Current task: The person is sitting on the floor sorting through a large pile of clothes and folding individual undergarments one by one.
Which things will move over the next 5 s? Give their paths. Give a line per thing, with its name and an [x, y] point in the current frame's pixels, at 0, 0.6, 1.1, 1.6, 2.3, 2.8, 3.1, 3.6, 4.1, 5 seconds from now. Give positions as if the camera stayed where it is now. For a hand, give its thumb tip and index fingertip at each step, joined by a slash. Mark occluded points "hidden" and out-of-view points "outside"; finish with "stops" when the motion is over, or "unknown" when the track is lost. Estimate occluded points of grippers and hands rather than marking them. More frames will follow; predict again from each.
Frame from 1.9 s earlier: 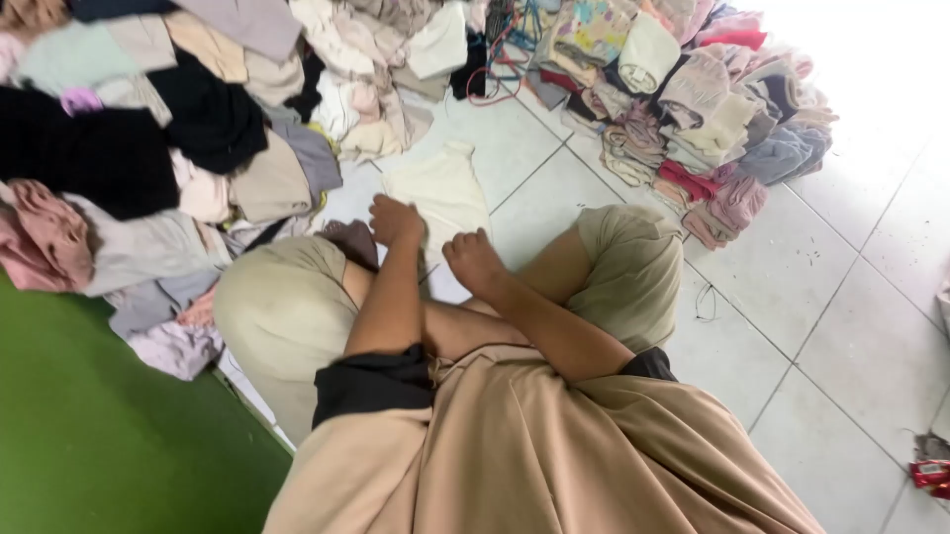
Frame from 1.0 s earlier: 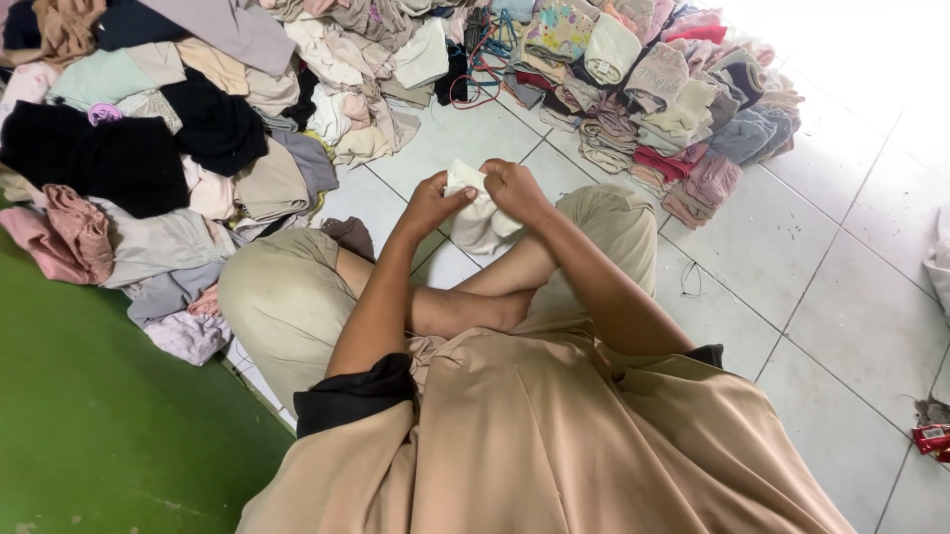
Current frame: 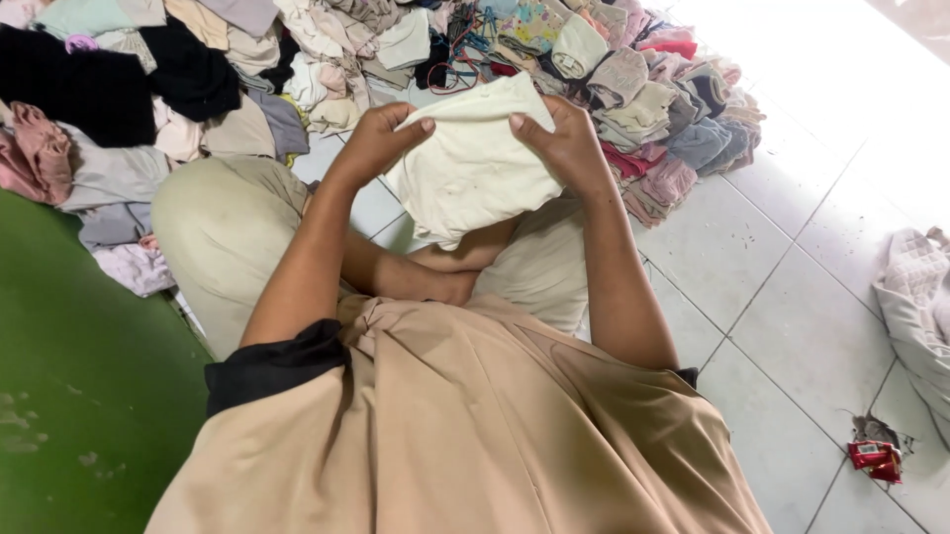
cream underwear: [472, 160] [505, 168] [505, 160] [491, 157] [526, 148] [497, 174] [499, 168] [475, 180] [494, 204] [488, 210]
left hand: [430, 128]/[430, 125] [471, 177]/[455, 162] [466, 168]/[457, 157] [466, 179]/[468, 162] [497, 154]/[498, 149] [444, 177]/[445, 167] [448, 176]/[444, 170] [432, 160]/[430, 159] [447, 168]/[450, 153] [438, 199]/[424, 185]
right hand: [512, 123]/[516, 109] [537, 120]/[540, 109] [524, 123]/[532, 125] [490, 135]/[498, 141] [524, 138]/[538, 135] [513, 150]/[526, 156] [511, 150]/[521, 156] [498, 178]/[504, 182] [528, 239]/[526, 240] [512, 244]/[532, 222]

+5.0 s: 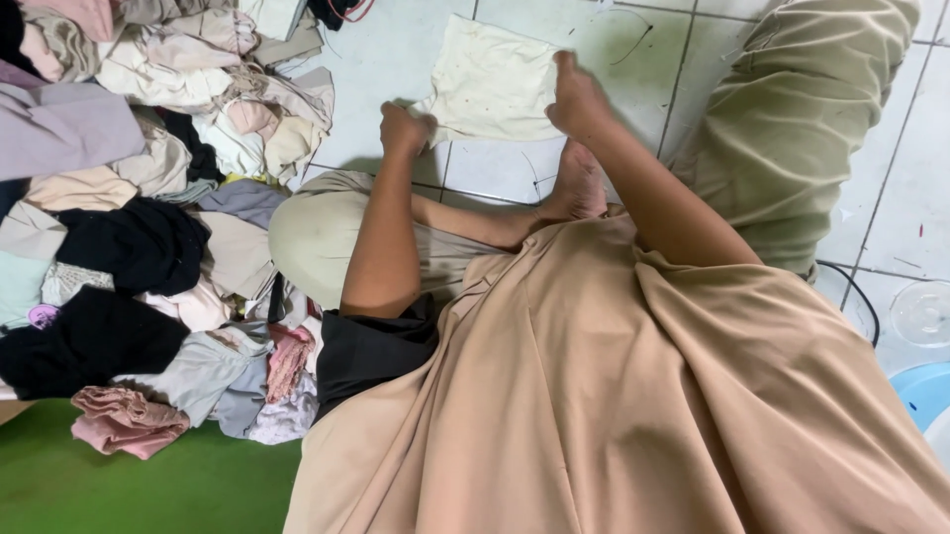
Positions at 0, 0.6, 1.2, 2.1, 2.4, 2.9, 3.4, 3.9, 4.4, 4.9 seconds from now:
cream underwear: [494, 85] [499, 85] [509, 88] [510, 87] [508, 88] [519, 115] [520, 104] [514, 126] [506, 131] [508, 133]
left hand: [429, 120]/[400, 113] [432, 136]/[411, 132] [480, 120]/[473, 104] [492, 146]/[491, 133] [487, 152]/[488, 132] [487, 153]/[487, 149] [489, 118]/[482, 114] [468, 128]/[466, 127] [464, 126]/[459, 128] [490, 148]/[477, 150]
right hand: [557, 111]/[563, 56] [533, 155]/[541, 117] [520, 148]/[538, 115] [527, 147]/[519, 126] [528, 141]/[525, 131] [559, 134]/[548, 132] [555, 87]/[552, 80] [545, 92]/[545, 94] [502, 181]/[501, 128] [510, 184]/[505, 134]

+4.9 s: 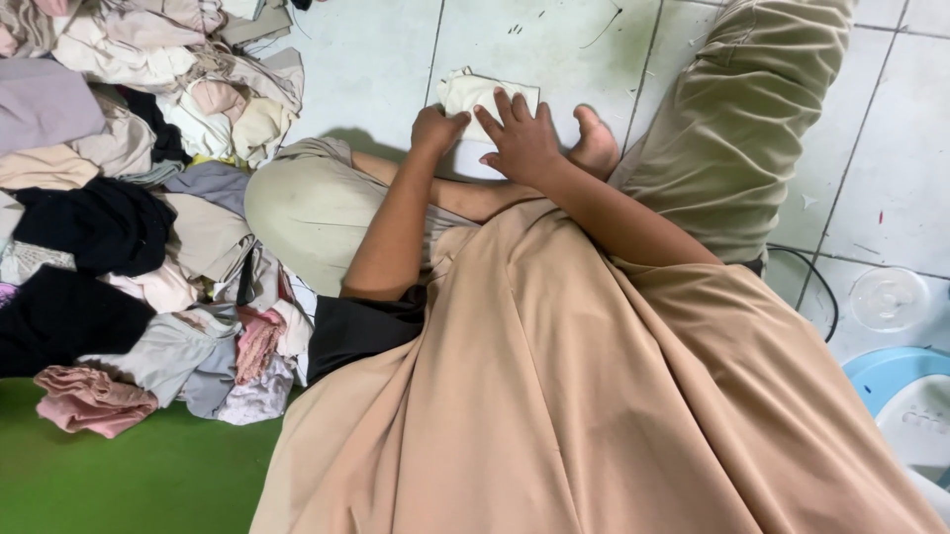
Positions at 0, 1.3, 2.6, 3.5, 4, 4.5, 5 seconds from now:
cream underwear: [484, 104] [471, 68] [483, 106] [440, 73] [463, 73] outside outside
left hand: [465, 119]/[453, 121] [469, 69]/[450, 54] [483, 86]/[476, 36] [450, 53]/[461, 48] [468, 50]/[466, 52] [464, 48]/[474, 42] [459, 68]/[457, 60]
right hand: [486, 158]/[481, 105] [490, 98]/[517, 14] [499, 112]/[491, 97] [474, 86]/[490, 53] [463, 103]/[487, 47] outside outside

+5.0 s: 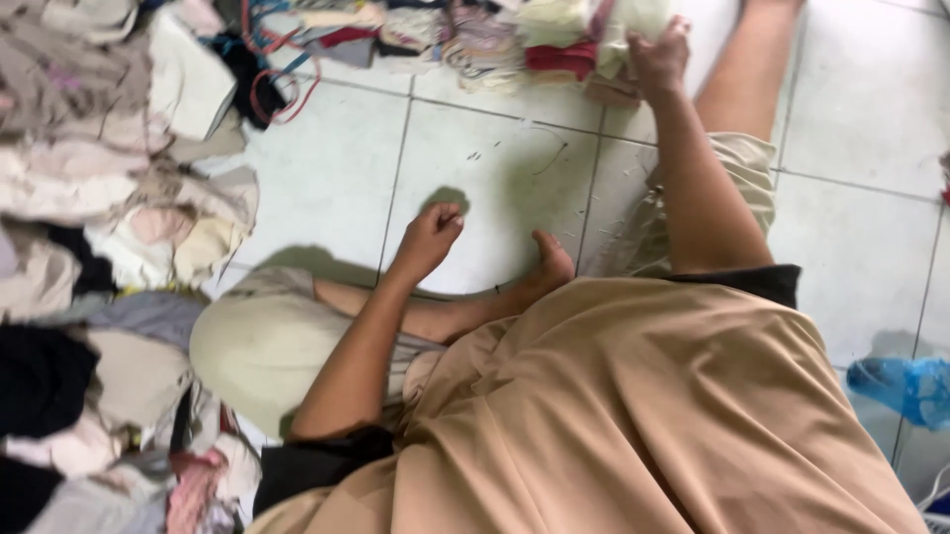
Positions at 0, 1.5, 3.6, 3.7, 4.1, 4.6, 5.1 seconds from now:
cream underwear: [632, 33] [668, 0] stops
off-white underwear: [52, 196] [64, 221] hidden [518, 237] [518, 223] [502, 231] [484, 209]
left hand: [459, 223]/[456, 214] [123, 214]/[123, 219] [460, 216]/[440, 192] [473, 235]/[460, 207] [526, 276]/[506, 229] [526, 293]/[519, 270] [504, 282]/[512, 268]
right hand: [632, 36]/[665, 21] [268, 270]/[275, 260] unknown

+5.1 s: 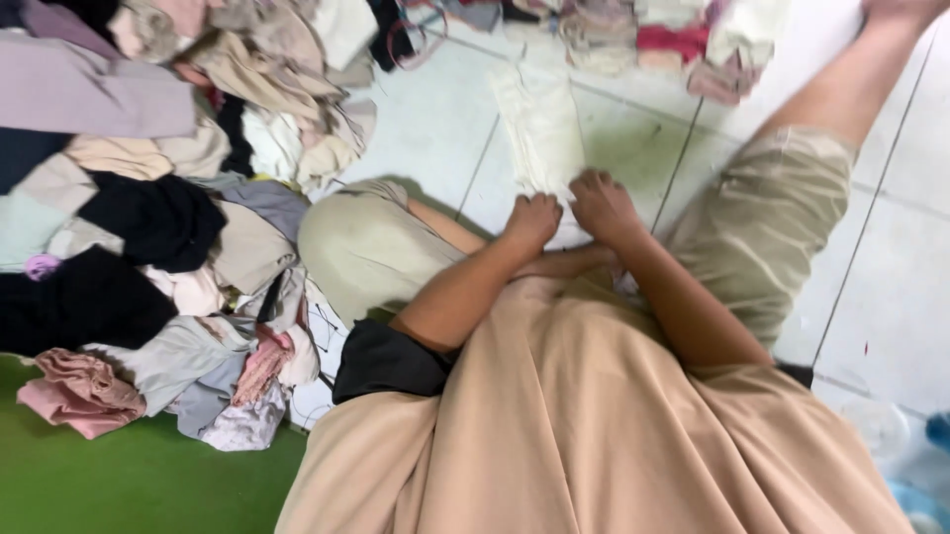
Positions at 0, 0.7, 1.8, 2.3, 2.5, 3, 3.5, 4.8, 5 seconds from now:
off-white underwear: [542, 136] [538, 142] [545, 182] [543, 172] [537, 164] [547, 192] [537, 168] [527, 194] [526, 198]
left hand: [542, 225]/[552, 212] [534, 207]/[542, 196] [522, 184]/[508, 171] [513, 173]/[515, 161] [539, 208]/[536, 201] [519, 191]/[517, 194] [513, 170]/[503, 153] [512, 195]/[492, 182] [514, 197]/[496, 187]
right hand: [576, 205]/[579, 192] [557, 221]/[563, 208] [574, 188]/[576, 171] [532, 233]/[533, 195] [538, 224]/[538, 208] [534, 182]/[540, 180] [559, 156]/[564, 128] [543, 195]/[556, 177] [543, 194]/[556, 175]

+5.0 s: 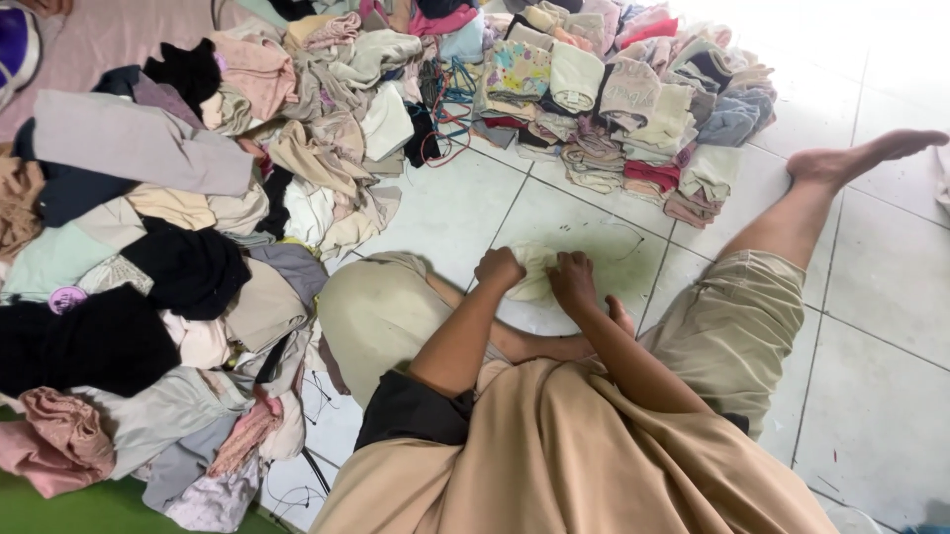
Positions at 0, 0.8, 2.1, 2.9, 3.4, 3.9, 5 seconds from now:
off-white underwear: [533, 273] [532, 269] [560, 285] [598, 253] [594, 260] hidden [671, 150]
left hand: [523, 271]/[507, 263] [521, 266]/[503, 248] [557, 265]/[551, 244] [557, 260]/[553, 243] [561, 257]/[559, 260] [557, 271]/[559, 262] [374, 182]/[354, 175]
right hand: [549, 270]/[560, 257] [551, 268]/[561, 259] [574, 281]/[567, 264] [599, 254]/[596, 245] [596, 255]/[590, 253] unknown

